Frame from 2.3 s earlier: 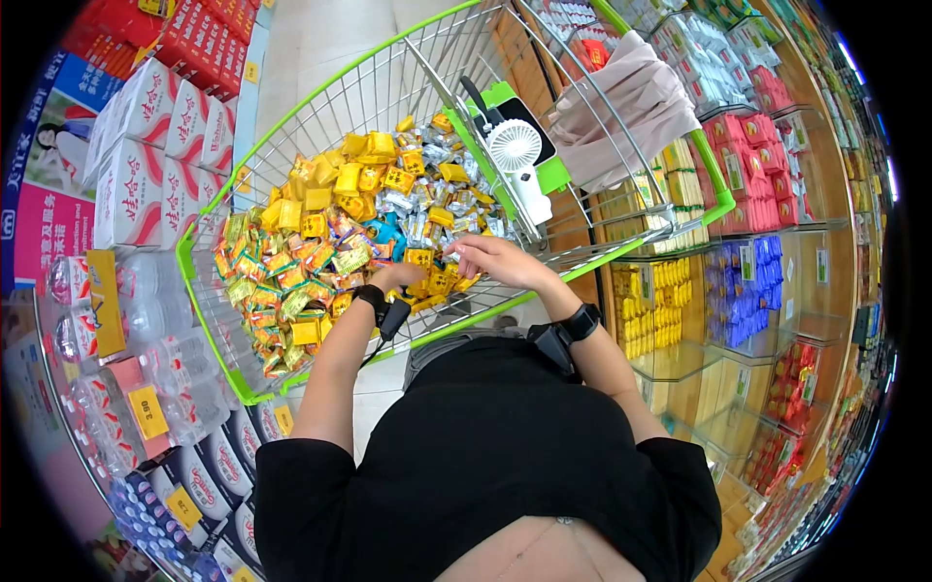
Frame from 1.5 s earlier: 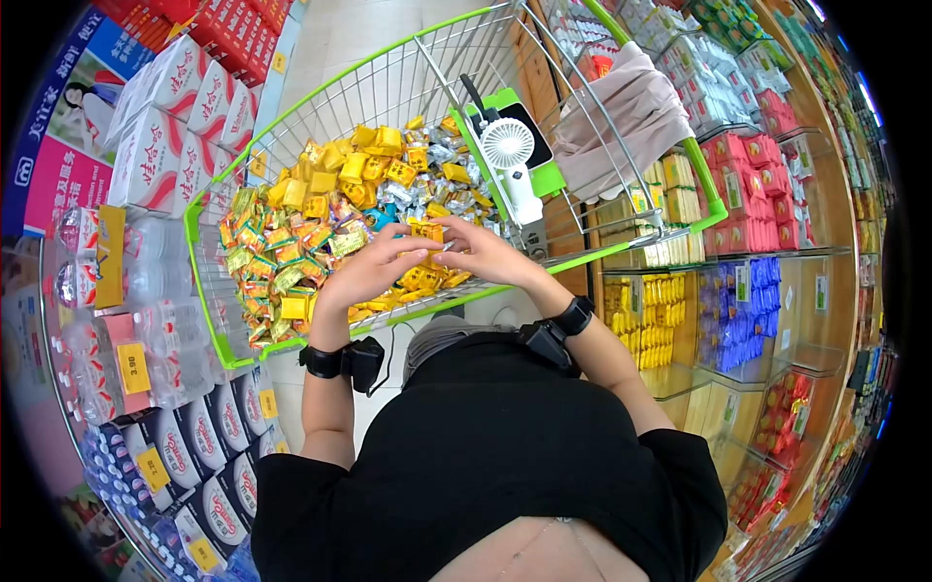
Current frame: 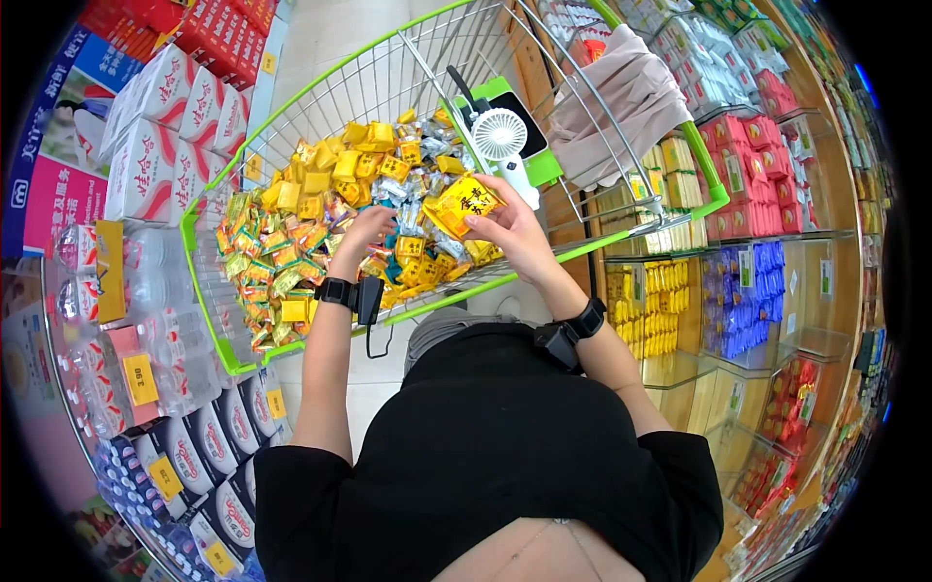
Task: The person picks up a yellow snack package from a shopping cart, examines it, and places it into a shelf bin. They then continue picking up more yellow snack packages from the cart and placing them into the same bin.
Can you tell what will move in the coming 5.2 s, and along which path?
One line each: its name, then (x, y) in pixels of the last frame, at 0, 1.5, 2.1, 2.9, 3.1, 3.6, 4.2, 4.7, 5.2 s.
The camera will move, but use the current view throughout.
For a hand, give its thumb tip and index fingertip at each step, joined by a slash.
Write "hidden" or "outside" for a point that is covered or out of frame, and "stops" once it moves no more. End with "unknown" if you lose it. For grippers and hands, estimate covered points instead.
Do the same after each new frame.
yellow snack package: (462, 205) (449, 210) (470, 230) (573, 267) (610, 285) (687, 332) (710, 368) (729, 370) (758, 350)
yellow snack package: hidden hidden (411, 252) (428, 178) (521, 201) (656, 304) (697, 362) (730, 362) (755, 345)
left hand: (391, 205)/(397, 211) (421, 243)/(418, 234) (415, 229)/(413, 232) (417, 187)/(405, 161) (528, 215)/(504, 156) (664, 293)/(662, 279) (700, 345)/(700, 343) (734, 343)/(732, 341) (755, 326)/(752, 322)
right hand: (471, 216)/(472, 174) (455, 223)/(463, 186) (475, 242)/(478, 202) (579, 275)/(581, 242) (615, 292)/(617, 260) (682, 340)/(691, 323) (707, 375)/(715, 357) (727, 374)/(731, 358) (753, 354)/(757, 346)

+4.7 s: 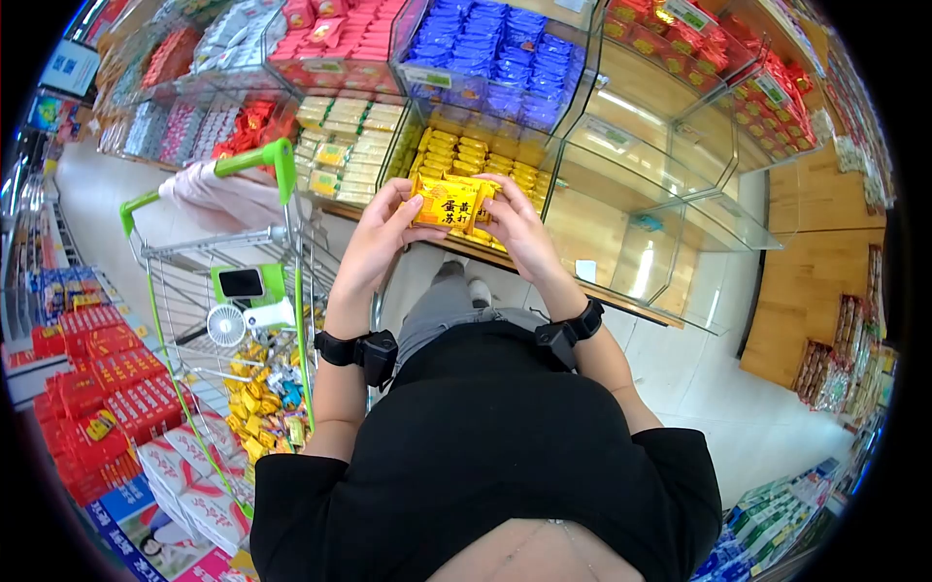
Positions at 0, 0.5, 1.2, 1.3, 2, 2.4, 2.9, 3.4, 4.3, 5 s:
yellow snack package: (478, 195) (478, 136) (479, 117) (476, 131) (476, 183) (475, 186) (472, 184) stops
yellow snack package: (447, 205) (460, 148) (476, 132) (473, 146) (473, 193) (474, 197) (471, 194) (469, 190) stops
left hand: (417, 194)/(425, 188) (436, 125)/(437, 124) (439, 129)/(445, 139) (438, 139)/(446, 156) (459, 180)/(463, 198) (462, 191)/(464, 210) (466, 186)/(470, 196) (468, 182)/(470, 190) (469, 179)/(469, 189) (475, 183)/(473, 190)
right hand: (487, 196)/(476, 175) (470, 145)/(484, 116) (475, 136)/(487, 104) (476, 148)/(486, 117) (481, 192)/(484, 172) (481, 190)/(484, 174) (478, 189)/(480, 170) (475, 186)/(478, 167) (475, 177)/(490, 158) (476, 173)/(497, 161)

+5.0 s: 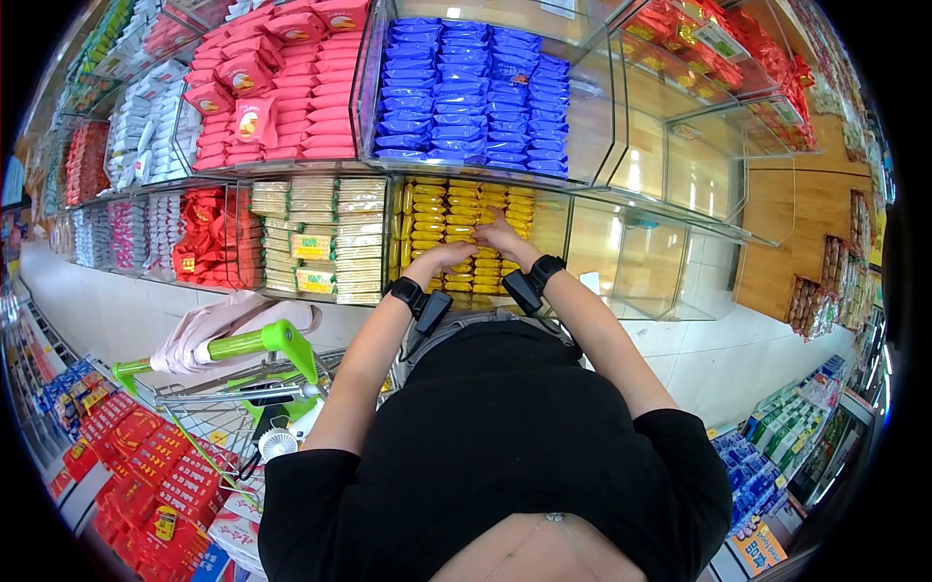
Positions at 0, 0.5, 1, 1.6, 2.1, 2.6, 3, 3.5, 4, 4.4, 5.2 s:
left hand: (477, 244)/(472, 242) (478, 242)/(469, 241) (476, 245)/(468, 245) (475, 251)/(469, 250) (471, 255)/(468, 252) (471, 268)/(473, 262) (462, 342)/(460, 326) (418, 424)/(415, 414) (381, 475)/(372, 467) (347, 509)/(339, 505) (337, 497)/(340, 489)
right hand: (474, 229)/(490, 203) (485, 223)/(490, 209) (479, 214)/(479, 203) (486, 217)/(486, 204) (493, 229)/(489, 219) (501, 266)/(497, 260) (476, 341)/(466, 336) (438, 415)/(425, 416) (416, 470)/(405, 481) (392, 492)/(386, 501) (360, 511)/(357, 509)

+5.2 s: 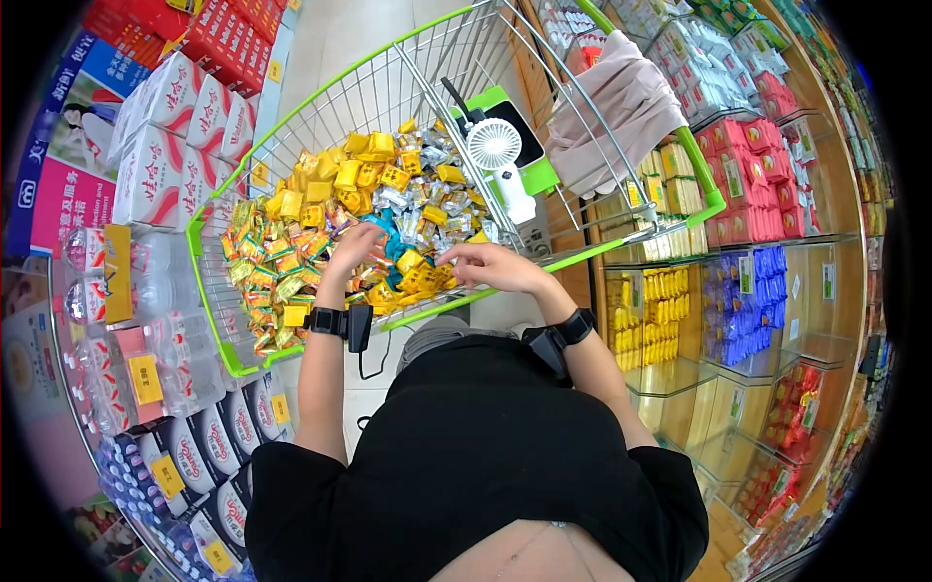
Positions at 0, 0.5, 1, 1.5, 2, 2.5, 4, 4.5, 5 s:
yellow snack package: hidden hidden hidden hidden (413, 275) (409, 236) (444, 264) (446, 263) (447, 253)
left hand: (377, 224)/(382, 228) (416, 241)/(415, 244) (432, 266)/(431, 268) unknown
right hand: (456, 269)/(441, 262) (435, 247)/(421, 242) (433, 243)/(422, 239) (438, 244)/(428, 240) (443, 246)/(430, 242) (448, 253)/(436, 246) (464, 275)/(453, 246) (467, 275)/(456, 243) (468, 265)/(458, 235)

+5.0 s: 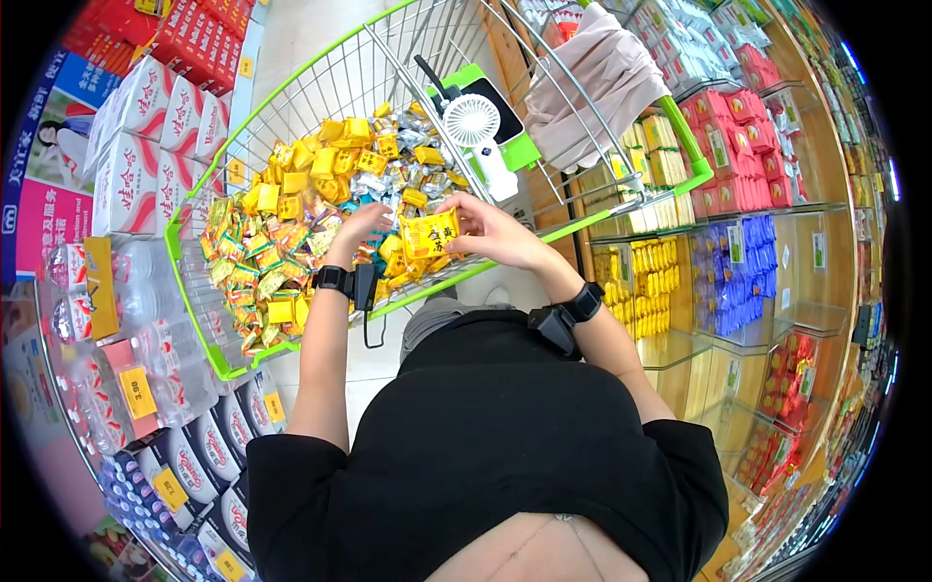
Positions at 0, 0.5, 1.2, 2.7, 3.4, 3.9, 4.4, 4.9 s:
yellow snack package: (430, 234) (416, 234) (396, 246) (475, 306) (558, 339) (623, 351) (682, 369) (704, 361)
yellow snack package: hidden hidden hidden (372, 171) (540, 256) (641, 337) (684, 382) (704, 364)
left hand: (387, 201)/(391, 207) (393, 230)/(399, 237) (398, 252)/(404, 260) (338, 154)/(359, 164) (533, 234)/(531, 253) (644, 331)/(636, 332) (680, 379)/(696, 368) (708, 360)/(725, 350)
right hand: (452, 245)/(439, 215) (441, 237)/(426, 212) (418, 254)/(406, 225) (498, 318)/(486, 284) (575, 353)/(571, 321) (631, 365)/(632, 341) (683, 379)/(684, 367) (709, 379)/(709, 359)

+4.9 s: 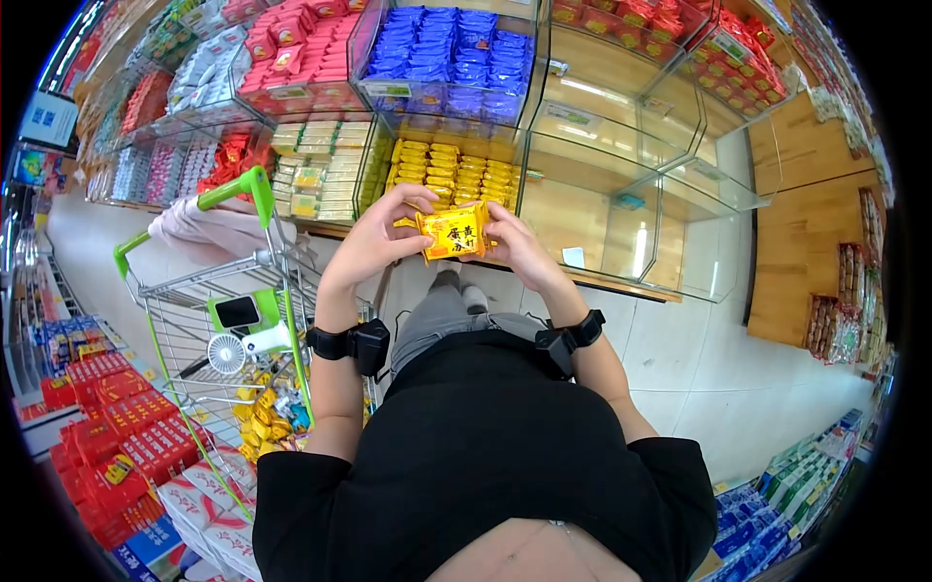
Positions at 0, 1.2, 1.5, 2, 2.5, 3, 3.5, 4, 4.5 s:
yellow snack package: (463, 217) (443, 176) (445, 190) (445, 199) (440, 194) stops
yellow snack package: (451, 233) (442, 185) (442, 198) (443, 206) (439, 202) stops
left hand: (430, 240)/(435, 200) (399, 177)/(400, 169) (417, 179)/(422, 182) (442, 217)/(447, 221) (441, 224)/(445, 222) (441, 214)/(445, 221) (441, 210)/(442, 213) stops
right hand: (488, 218)/(473, 199) (451, 187)/(462, 164) (447, 206)/(457, 185) (447, 213)/(456, 190) (448, 204)/(449, 182) (439, 203)/(442, 183) (443, 202)/(442, 184) (444, 202)/(447, 187) (444, 204)/(450, 195)

